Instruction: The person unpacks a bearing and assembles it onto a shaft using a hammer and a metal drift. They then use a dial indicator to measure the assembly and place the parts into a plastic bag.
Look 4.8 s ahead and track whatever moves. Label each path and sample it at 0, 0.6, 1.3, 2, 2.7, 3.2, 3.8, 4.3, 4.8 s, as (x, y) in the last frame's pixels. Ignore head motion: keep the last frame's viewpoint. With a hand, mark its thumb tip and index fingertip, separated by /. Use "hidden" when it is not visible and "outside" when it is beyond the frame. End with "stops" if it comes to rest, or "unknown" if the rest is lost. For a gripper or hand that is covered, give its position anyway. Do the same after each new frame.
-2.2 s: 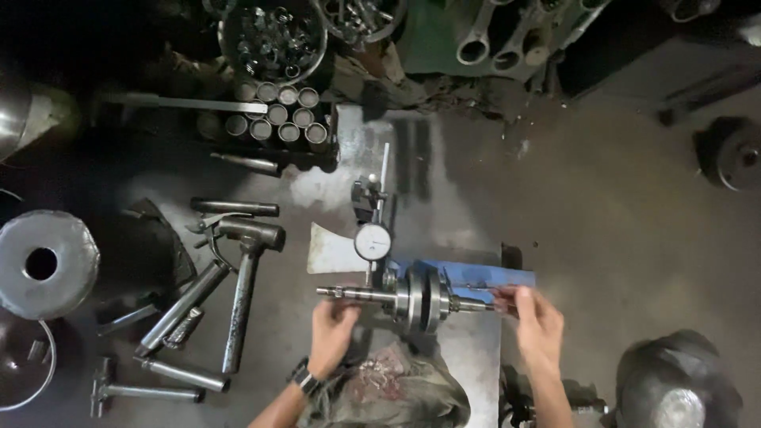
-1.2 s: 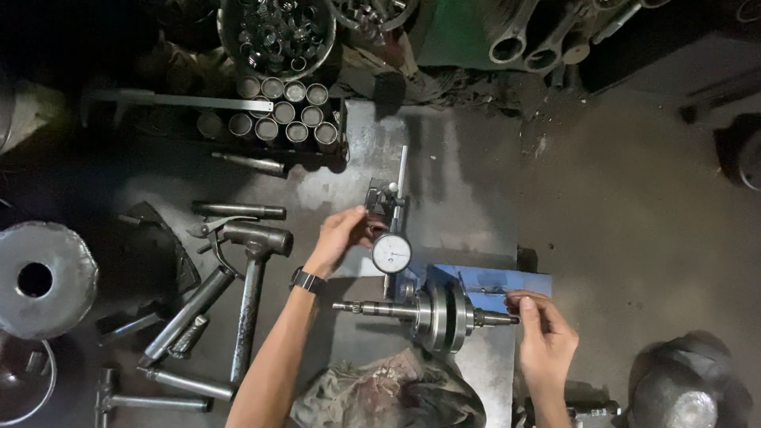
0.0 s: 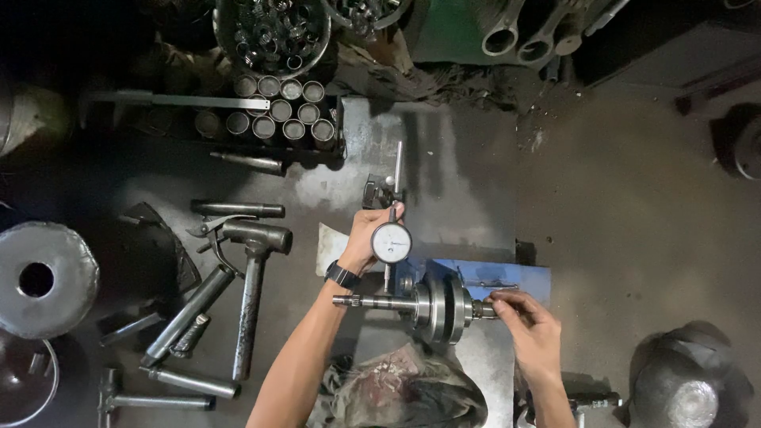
dial indicator on magnetic stand: (390, 225) (389, 234) (389, 232) (381, 233) (373, 236) stops
left hand: (399, 207)/(400, 224) (359, 217)/(382, 223) (368, 223)/(363, 173) (365, 216)/(364, 174) (388, 332)/(375, 292) (418, 329)/(398, 282) (415, 330)/(394, 285) (410, 333)/(393, 288) (409, 335)/(394, 290)
right hand: (499, 302)/(495, 295) (510, 308)/(495, 306) (511, 312)/(496, 318) (512, 309)/(499, 312) (497, 302)/(487, 323) (489, 323)/(487, 316) (490, 315)/(485, 315) (494, 308)/(484, 317) (488, 322)/(484, 304)

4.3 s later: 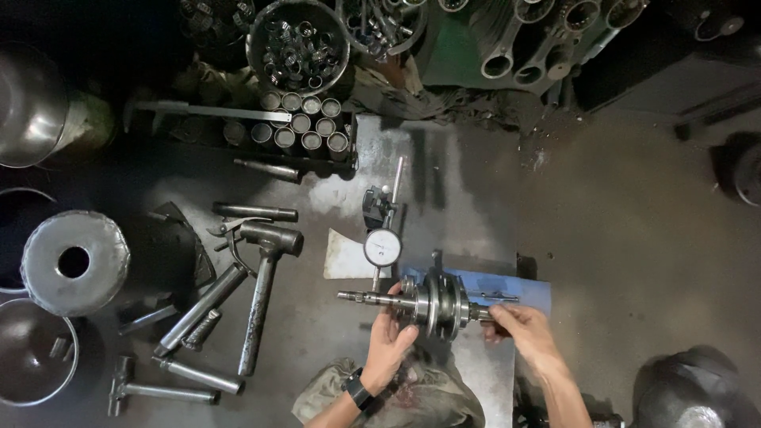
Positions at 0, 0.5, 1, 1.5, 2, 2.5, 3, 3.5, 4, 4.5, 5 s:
right hand: (498, 310)/(488, 318) (492, 322)/(489, 304) (488, 328)/(492, 309) (495, 319)/(491, 316) (507, 307)/(496, 322) (494, 327)/(493, 300) (494, 329)/(495, 313) (501, 315)/(494, 320) (502, 309)/(494, 322) (488, 326)/(491, 300) (497, 322)/(496, 316)

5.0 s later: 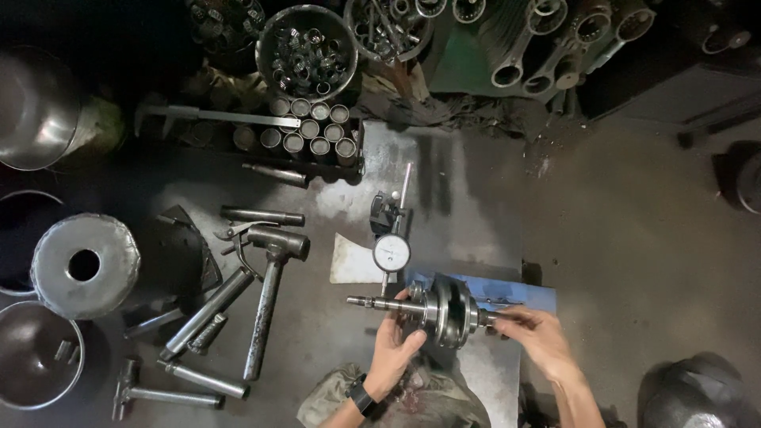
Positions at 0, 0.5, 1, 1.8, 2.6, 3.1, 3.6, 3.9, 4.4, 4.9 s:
steel crankshaft with connecting rod: (447, 311) (447, 310) (448, 310) (466, 321) (465, 348) (480, 308) (450, 279) stops
left hand: (424, 333)/(407, 291) (424, 330)/(408, 290) (420, 329)/(404, 289) (410, 309)/(420, 298) (471, 254)/(485, 285) (409, 274)/(421, 263) (407, 281)/(411, 271) (409, 281)/(413, 270) (408, 280)/(413, 275) (403, 285)/(407, 275)
right hand: (500, 326)/(499, 320) (508, 311)/(498, 319) (493, 334)/(497, 298) (526, 342)/(521, 325) outside/(510, 406) (520, 336)/(527, 309) (474, 293)/(480, 272) (473, 290)/(478, 271) (468, 294)/(473, 273) (461, 310)/(468, 286)

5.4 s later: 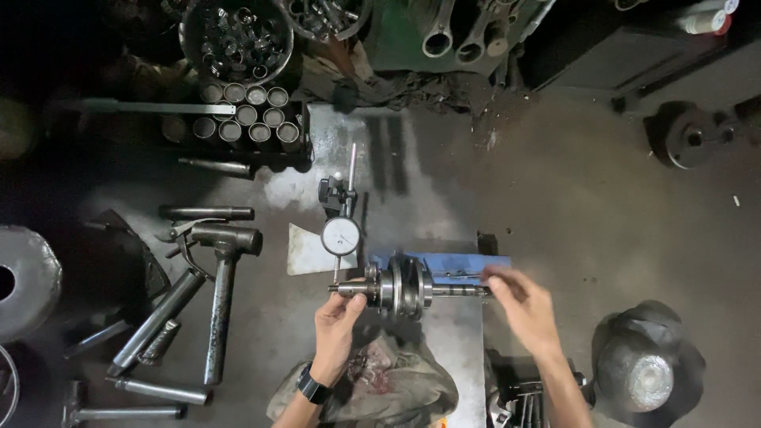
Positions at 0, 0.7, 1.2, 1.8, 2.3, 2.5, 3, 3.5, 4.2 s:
dial indicator on magnetic stand: (340, 218) (341, 219) (346, 221) (359, 220) stops
left hand: (361, 298)/(365, 286) (333, 225)/(316, 184) (341, 219)/(336, 176) (344, 214)/(341, 172) stops
right hand: (496, 279)/(493, 267) (482, 286)/(479, 301) (488, 288)/(487, 305) (486, 288)/(483, 303) (485, 295)/(480, 299) (482, 302)/(481, 291) (486, 296)/(481, 296) (489, 292)/(484, 304) (492, 292)/(486, 302)

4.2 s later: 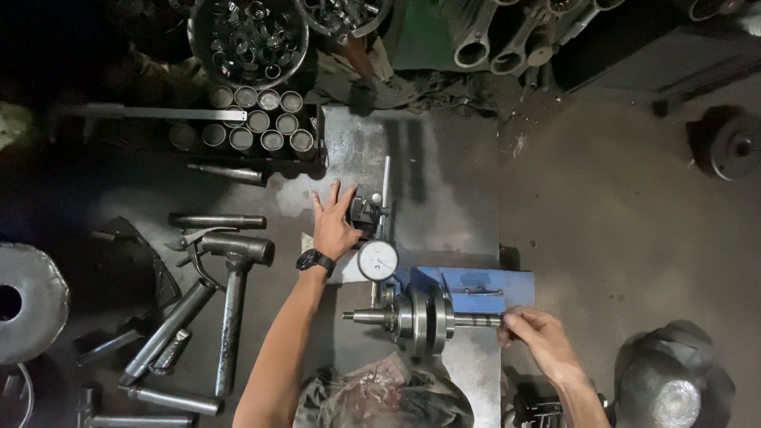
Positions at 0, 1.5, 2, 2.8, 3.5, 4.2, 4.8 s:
steel crankshaft with connecting rod: (423, 317) (417, 314) (405, 318) (405, 323) (481, 293) outside outside
left hand: (359, 231)/(354, 185) (357, 243)/(341, 196) (343, 338)/(342, 319) (310, 352)/(312, 343) (447, 401)/(464, 361) outside outside
right hand: (512, 318)/(504, 326) (511, 299)/(499, 302) (385, 253)/(383, 270) (405, 304)/(419, 294) (511, 284)/(500, 269) (291, 288)/(263, 209) (244, 341)/(221, 296)

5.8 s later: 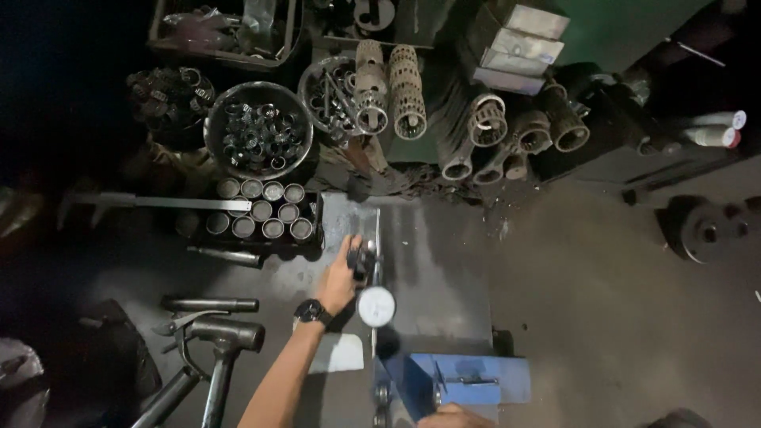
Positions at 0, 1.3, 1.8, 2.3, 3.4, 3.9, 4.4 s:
dial indicator on magnetic stand: (373, 287) (377, 263) stops
white flared plastic sheet: (335, 354) (332, 339) (359, 406) (396, 381) (372, 356) stops
blue roller truing stand: (442, 383) (442, 383) (442, 383) (441, 363) (419, 321) (399, 341) (399, 341)
left hand: (359, 279)/(359, 236) (312, 356)/(337, 317) (363, 417)/(333, 380) (386, 397)/(357, 367) (368, 331)/(356, 292) outside outside

